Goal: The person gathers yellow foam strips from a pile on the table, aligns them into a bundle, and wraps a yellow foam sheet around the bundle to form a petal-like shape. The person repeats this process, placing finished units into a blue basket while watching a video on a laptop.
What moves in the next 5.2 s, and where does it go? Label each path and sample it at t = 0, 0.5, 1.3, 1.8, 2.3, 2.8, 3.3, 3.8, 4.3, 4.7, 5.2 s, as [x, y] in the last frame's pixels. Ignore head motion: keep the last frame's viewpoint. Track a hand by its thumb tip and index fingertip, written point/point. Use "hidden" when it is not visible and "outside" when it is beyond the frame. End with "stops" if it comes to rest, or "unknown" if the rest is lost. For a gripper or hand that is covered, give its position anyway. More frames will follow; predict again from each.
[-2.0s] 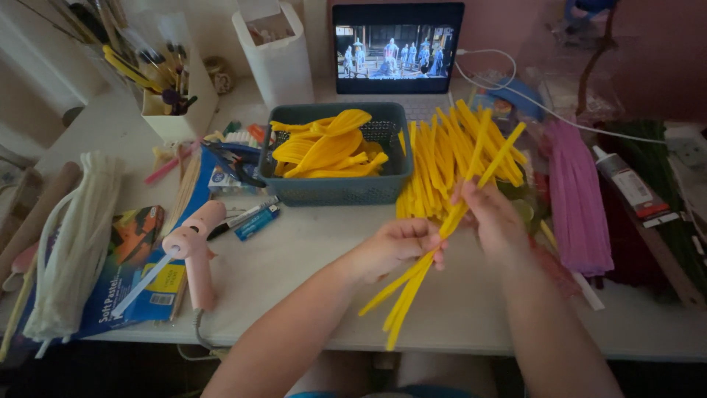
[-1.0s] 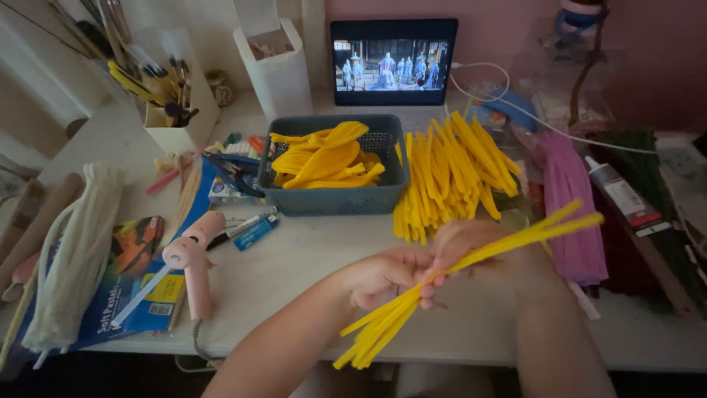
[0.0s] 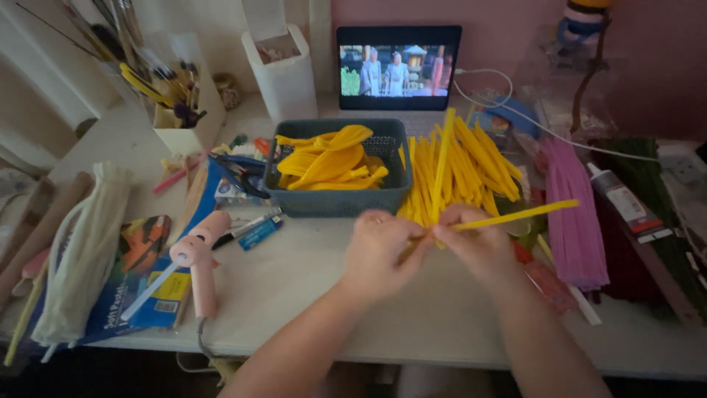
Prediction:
yellow pipe cleaner petal bundle: [436, 224] [436, 257] [415, 213] [415, 219] [416, 216] [412, 223] [419, 221] [417, 223] [412, 228] [405, 220] [397, 187]
left hand: [431, 248]/[424, 241] [430, 246]/[447, 261] [415, 219]/[410, 213] [419, 229]/[417, 219] [401, 222]/[415, 223] [414, 231]/[418, 222] [419, 229]/[420, 222] [418, 233]/[419, 226] [412, 231]/[416, 230] [404, 226]/[406, 218] [400, 199]/[397, 195]
right hand: [440, 229]/[446, 236] [444, 242]/[446, 248] [417, 242]/[417, 228] [423, 231]/[421, 228] [429, 227]/[427, 222] [431, 236]/[415, 227] [429, 235]/[421, 238] [422, 232]/[420, 230] [420, 239]/[413, 231] [419, 235]/[411, 231] [413, 200]/[411, 201]

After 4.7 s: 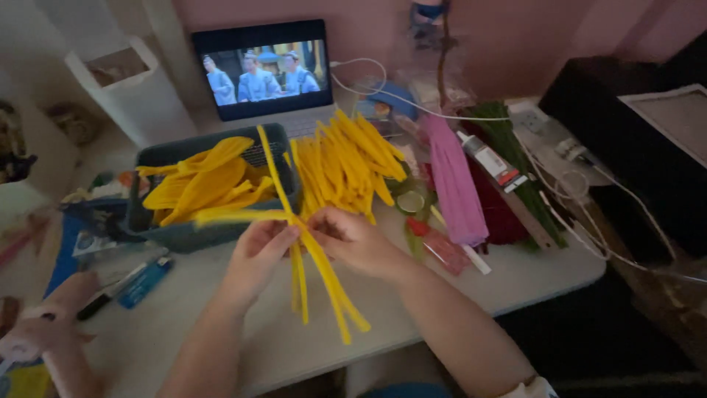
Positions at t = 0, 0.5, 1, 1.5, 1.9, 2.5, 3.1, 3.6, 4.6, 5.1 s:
yellow pipe cleaner petal bundle: [297, 224] [275, 193] [273, 209] [266, 228] [264, 233] [270, 239] [262, 223] [260, 233] [256, 233] [256, 238]
left hand: [298, 230]/[301, 221] [280, 205]/[278, 201] [275, 217]/[269, 211] [271, 214]/[272, 221] [261, 219]/[251, 214] [276, 222]/[269, 220] [253, 213]/[251, 207] [253, 211]/[251, 205] [256, 216]/[246, 239] [255, 217]/[251, 241]
right hand: [311, 237]/[304, 234] [294, 204]/[294, 204] [287, 214]/[286, 216] [280, 236]/[283, 233] [272, 234]/[272, 231] [279, 235]/[288, 249] [272, 235]/[275, 267] [265, 250]/[276, 277] [266, 233]/[256, 257] [266, 239]/[278, 233]

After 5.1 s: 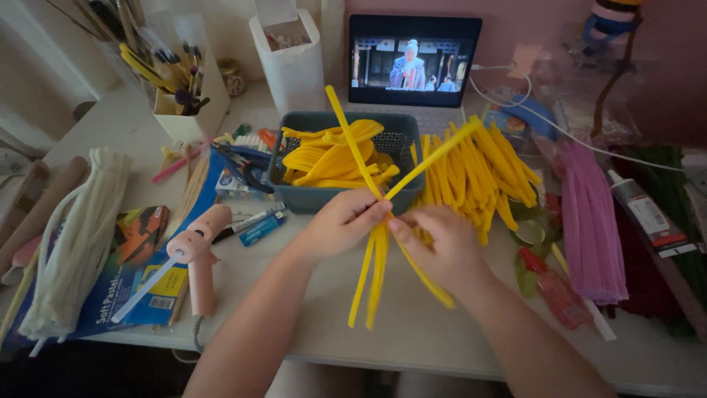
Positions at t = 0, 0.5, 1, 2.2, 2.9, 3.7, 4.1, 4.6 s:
yellow pipe cleaner petal bundle: [382, 226] [383, 227] [385, 234] [387, 239] [372, 222] [388, 219] [390, 228] [404, 211]
left hand: [392, 205]/[379, 227] [390, 206]/[378, 229] [397, 214]/[381, 236] [396, 218]/[385, 240] [365, 176]/[356, 207] [361, 177]/[370, 165] [362, 191]/[364, 188] [380, 195]/[381, 180]
right hand: [391, 229]/[399, 226] [396, 232]/[393, 240] [390, 237]/[397, 248] [404, 233]/[395, 264] [375, 247]/[366, 271] [400, 246]/[394, 269] [396, 250]/[400, 277] [415, 235]/[412, 262]

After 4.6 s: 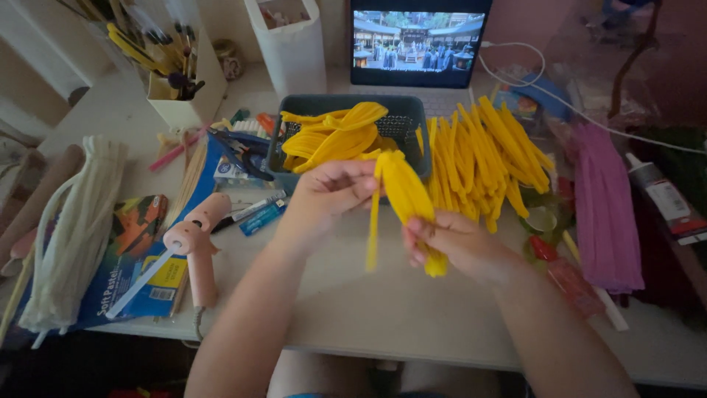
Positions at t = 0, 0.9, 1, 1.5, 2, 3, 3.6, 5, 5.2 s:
yellow pipe cleaner petal bundle: [407, 199] [402, 207] [402, 210] [402, 209] [402, 206] [374, 225] [366, 210] [365, 195] [356, 191]
left hand: [381, 183]/[383, 166] [368, 178]/[374, 156] [371, 183]/[375, 163] [377, 182]/[378, 173] [396, 194]/[394, 182] [376, 192]/[375, 200] [388, 198]/[385, 206] [402, 226]/[403, 235] [392, 215]/[400, 229]
right hand: [418, 223]/[415, 252] [407, 225]/[409, 256] [405, 228]/[409, 258] [409, 227]/[409, 257] [398, 221]/[407, 253] [377, 252]/[377, 281] [384, 242]/[385, 280] [389, 241]/[396, 270] [407, 219]/[392, 255]

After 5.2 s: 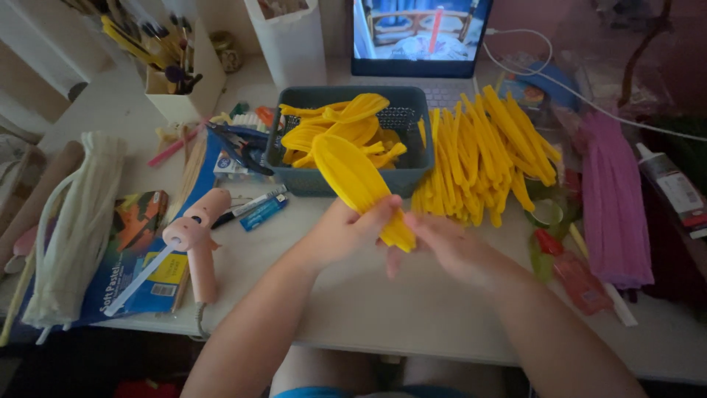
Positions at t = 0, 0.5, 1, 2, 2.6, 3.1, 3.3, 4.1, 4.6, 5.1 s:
yellow pipe cleaner petal bundle: [358, 186] [357, 187] [352, 181] [347, 198] [346, 187] [368, 167] [366, 167] [381, 228] [318, 291] [313, 285]
left hand: [395, 210]/[404, 224] [396, 203]/[397, 211] [393, 200]/[398, 206] [344, 154]/[346, 178] [383, 199]/[377, 203] [377, 181]/[388, 176] [381, 188]/[396, 188] [383, 237]/[372, 231] [371, 254]/[376, 262] [356, 232]/[371, 241]
right hand: [411, 214]/[395, 251] [387, 240]/[400, 223] [388, 233]/[397, 231] [387, 244]/[393, 256] [392, 237]/[405, 258] [414, 221]/[423, 246] [407, 215]/[415, 236] [394, 238]/[396, 236] [389, 246]/[386, 251] [380, 246]/[383, 237]

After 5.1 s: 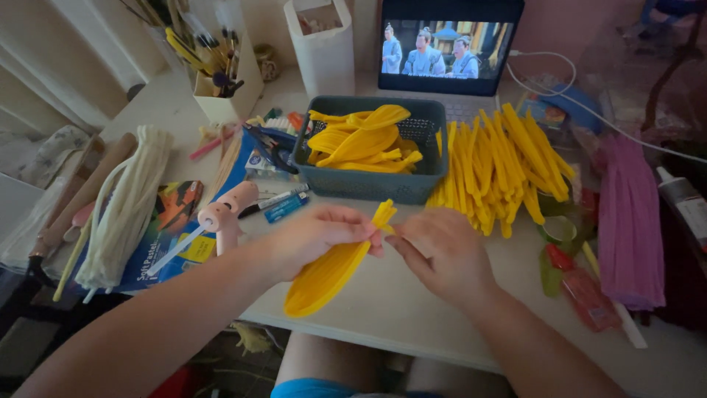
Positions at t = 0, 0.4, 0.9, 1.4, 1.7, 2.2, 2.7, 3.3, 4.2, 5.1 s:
yellow pipe cleaner petal bundle: [329, 272] [324, 291] [336, 261] [322, 276] [326, 279] [305, 234] [311, 293] [381, 287] [375, 173] [376, 197]
left hand: [372, 227]/[386, 236] [382, 250]/[391, 253] [364, 286]/[378, 273] [367, 254]/[362, 263] [370, 262]/[363, 270] [344, 286]/[363, 280] [368, 275]/[368, 277] [374, 282]/[374, 273] [430, 213]/[422, 202] [368, 173]/[392, 130]
right hand: [393, 242]/[397, 234] [401, 254]/[399, 242] [386, 246]/[389, 244] [382, 273]/[378, 269] [379, 270]/[374, 263] [386, 266]/[380, 271] [375, 287]/[372, 278] [388, 277]/[382, 280] [423, 217]/[425, 210] [411, 237]/[403, 252]

